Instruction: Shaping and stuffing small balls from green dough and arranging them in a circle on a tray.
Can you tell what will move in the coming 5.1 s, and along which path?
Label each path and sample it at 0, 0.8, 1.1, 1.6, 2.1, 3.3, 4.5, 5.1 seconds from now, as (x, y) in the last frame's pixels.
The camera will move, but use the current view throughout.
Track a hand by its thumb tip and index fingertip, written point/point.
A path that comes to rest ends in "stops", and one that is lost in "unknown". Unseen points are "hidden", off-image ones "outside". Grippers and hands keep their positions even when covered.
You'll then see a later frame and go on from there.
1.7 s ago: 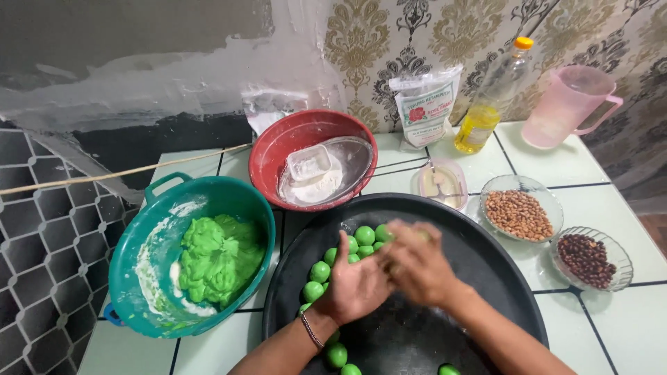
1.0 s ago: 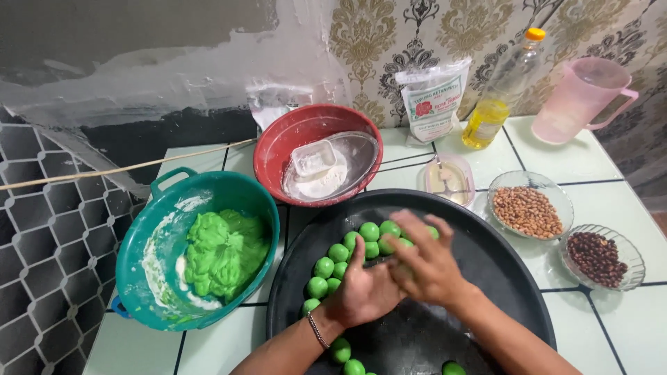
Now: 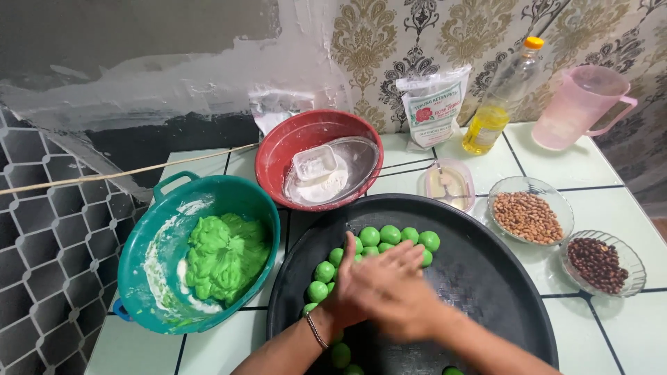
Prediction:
small piece of green dough: (398, 276) (396, 271) (401, 276) (408, 284) (396, 276) (405, 262) (381, 257) (386, 253)
left hand: (350, 232)/(413, 242) (347, 230)/(414, 244) (367, 239)/(429, 251) (375, 247)/(429, 263) (352, 236)/(414, 251) (399, 277)/(408, 247) (383, 254)/(390, 243) (394, 268)/(400, 242)
right hand: (375, 310)/(350, 292) (401, 263)/(386, 236) (377, 284)/(368, 267) (407, 260)/(407, 229) (396, 260)/(394, 238) (406, 240)/(408, 213) (392, 260)/(390, 248) (391, 263)/(387, 248)

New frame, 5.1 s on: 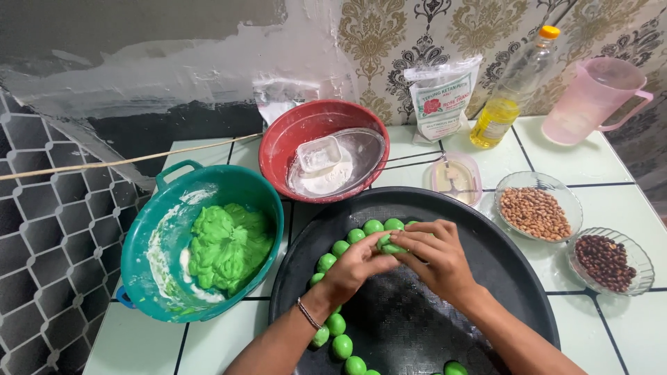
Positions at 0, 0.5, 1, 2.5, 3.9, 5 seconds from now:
small piece of green dough: (391, 245) (388, 268) (386, 294) (396, 292) hidden (382, 294)
left hand: (399, 259)/(405, 234) (379, 254)/(416, 245) (340, 221)/(411, 229) (353, 226)/(417, 228) (361, 231)/(426, 234) (368, 236)/(429, 252)
right hand: (396, 254)/(392, 239) (374, 297)/(361, 268) (387, 339)/(350, 294) (378, 301)/(373, 262) (396, 265)/(394, 236) (361, 342)/(330, 348)

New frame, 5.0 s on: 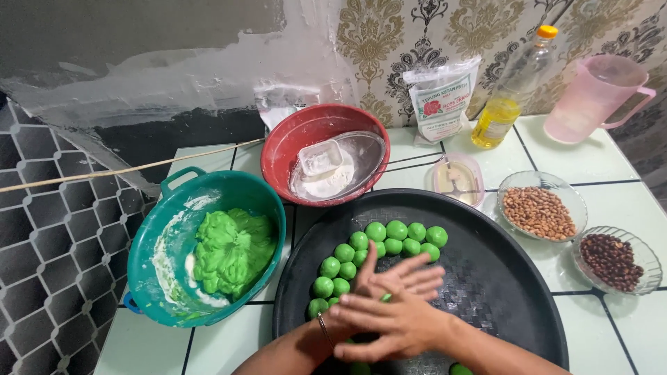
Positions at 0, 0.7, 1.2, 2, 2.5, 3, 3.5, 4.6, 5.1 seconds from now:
small piece of green dough: (386, 299) (407, 281) (390, 309) (402, 272) (392, 282) (382, 293) (392, 290) (414, 285) (403, 271)
left hand: (370, 242)/(433, 256) (348, 230)/(424, 244) (355, 233)/(425, 250) (353, 230)/(422, 242) (354, 230)/(422, 244) (352, 233)/(419, 244) (375, 251)/(369, 248) (371, 241)/(435, 257) (358, 233)/(422, 242)
right hand: (365, 348)/(334, 354) (408, 301)/(387, 287) (383, 328)/(359, 318) (397, 277)/(387, 271) (380, 329)/(352, 309) (363, 342)/(341, 323) (368, 330)/(347, 309) (410, 270)/(397, 240) (399, 258)/(391, 245)

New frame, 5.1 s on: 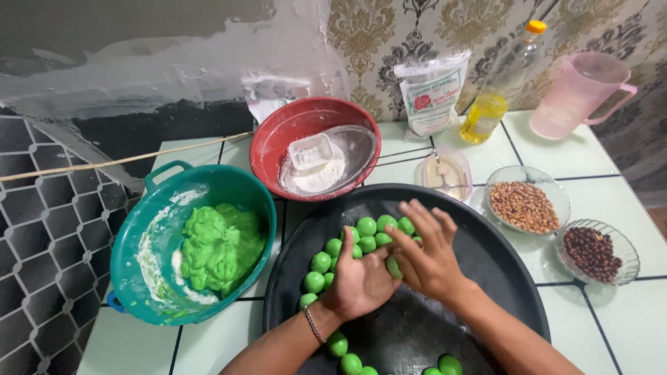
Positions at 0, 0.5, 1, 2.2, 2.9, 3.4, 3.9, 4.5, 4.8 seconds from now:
small piece of green dough: (395, 267) (392, 273) (389, 281) (395, 264) (391, 277) (389, 287) (387, 285) (384, 282) (387, 277)
left hand: (350, 229)/(414, 237) (350, 230)/(418, 242) (355, 234)/(419, 245) (342, 224)/(409, 235) (351, 231)/(413, 243) (352, 231)/(414, 235) (363, 237)/(413, 238) (345, 226)/(410, 234) (351, 237)/(415, 249)
right hand: (391, 254)/(383, 241) (397, 289)/(380, 274) (362, 335)/(336, 315) (394, 270)/(380, 242) (378, 304)/(357, 278) (381, 288)/(361, 265) (382, 266)/(377, 248) (377, 297)/(361, 286) (378, 272)/(367, 247)

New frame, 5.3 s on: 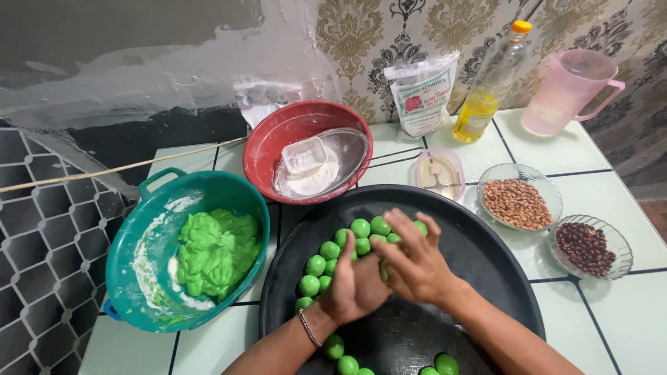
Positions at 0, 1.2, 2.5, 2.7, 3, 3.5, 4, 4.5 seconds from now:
small piece of green dough: (386, 271) hidden (380, 238) (371, 242) stops
left hand: (355, 233)/(410, 241) (353, 233)/(412, 248) (381, 252)/(373, 225) (373, 245)/(370, 231) (372, 243)/(371, 232) (370, 242)/(372, 230) (376, 244)/(374, 239) (373, 242)/(370, 235)
right hand: (386, 270)/(371, 252) (368, 294)/(348, 278) (380, 251)/(377, 229) (376, 258)/(375, 226) (378, 253)/(376, 236) (379, 249)/(378, 234) (382, 242)/(373, 231) (382, 247)/(376, 241)

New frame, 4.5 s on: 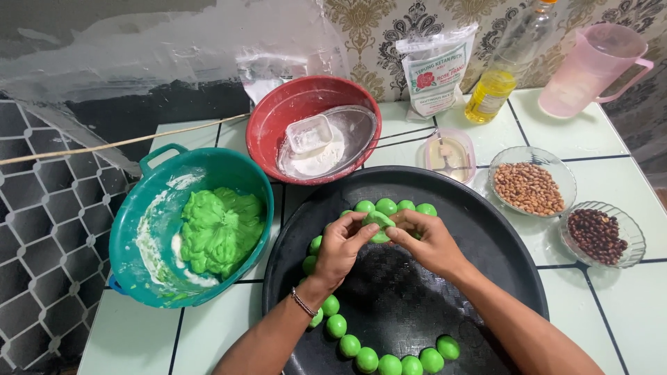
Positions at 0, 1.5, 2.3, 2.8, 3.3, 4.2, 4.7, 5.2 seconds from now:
small piece of green dough: (378, 226) (382, 228) (372, 232) (372, 231) (373, 230) (369, 230) (364, 229) (372, 222)
left hand: (377, 225)/(374, 218) (376, 228)/(375, 223) (366, 220)/(367, 216) (365, 219)/(367, 214) (369, 222)/(371, 213) (367, 219)/(370, 212) (362, 219)/(365, 211) (366, 220)/(363, 207)
right hand: (386, 231)/(380, 225) (390, 222)/(379, 210) (398, 209)/(388, 226) (392, 223)/(378, 215) (390, 219)/(383, 221) (384, 233)/(374, 219) (391, 232)/(377, 218) (384, 229)/(377, 224)

